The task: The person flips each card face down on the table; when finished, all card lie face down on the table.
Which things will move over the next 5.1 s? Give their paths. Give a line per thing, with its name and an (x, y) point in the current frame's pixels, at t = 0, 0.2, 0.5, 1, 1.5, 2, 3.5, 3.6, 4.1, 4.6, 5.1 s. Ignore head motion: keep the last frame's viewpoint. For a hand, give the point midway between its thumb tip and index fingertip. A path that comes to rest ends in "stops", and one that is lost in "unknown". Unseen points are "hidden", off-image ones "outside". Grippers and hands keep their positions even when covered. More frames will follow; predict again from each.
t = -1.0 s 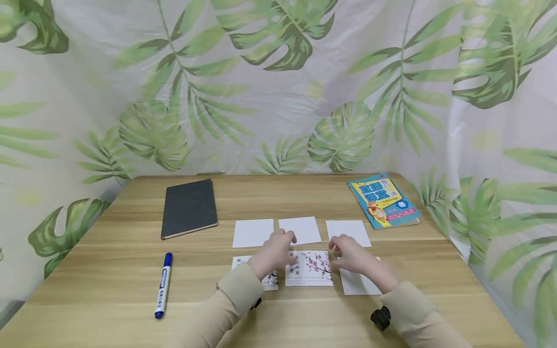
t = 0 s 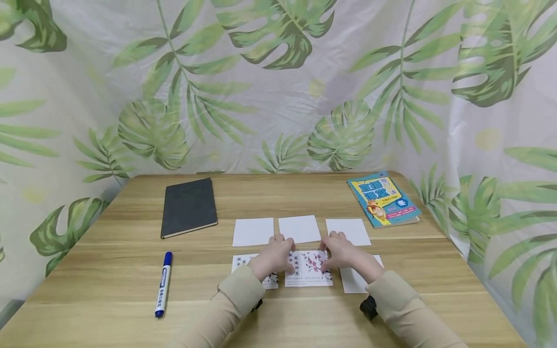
left hand: (285, 261) (285, 261) (285, 261) (286, 261) (287, 261) (288, 256) (281, 241) (280, 243) (281, 250) (281, 257) (259, 248)
right hand: (310, 259) (310, 259) (309, 258) (313, 253) (311, 250) (311, 235) (303, 246) (304, 242) (304, 248) (304, 260) (299, 254)

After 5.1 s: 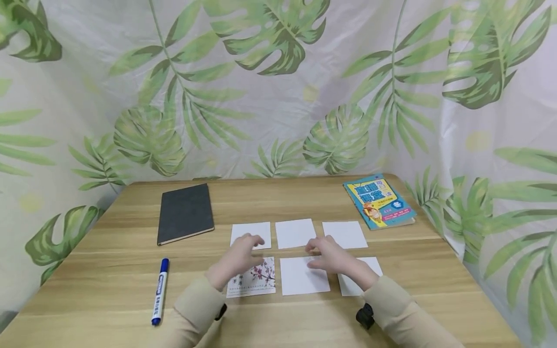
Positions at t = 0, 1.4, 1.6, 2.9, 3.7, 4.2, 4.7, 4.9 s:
white card with plum blossom print: (252, 277) (251, 277) (251, 277) (248, 272) (238, 272) (241, 277) (242, 275) (246, 279)
left hand: (256, 252) (228, 270) (228, 270) (228, 269) (231, 244) (231, 257) (228, 258) (226, 262)
right hand: (296, 258) (258, 266) (258, 266) (251, 250) (236, 247) (240, 255) (251, 260) (253, 260)

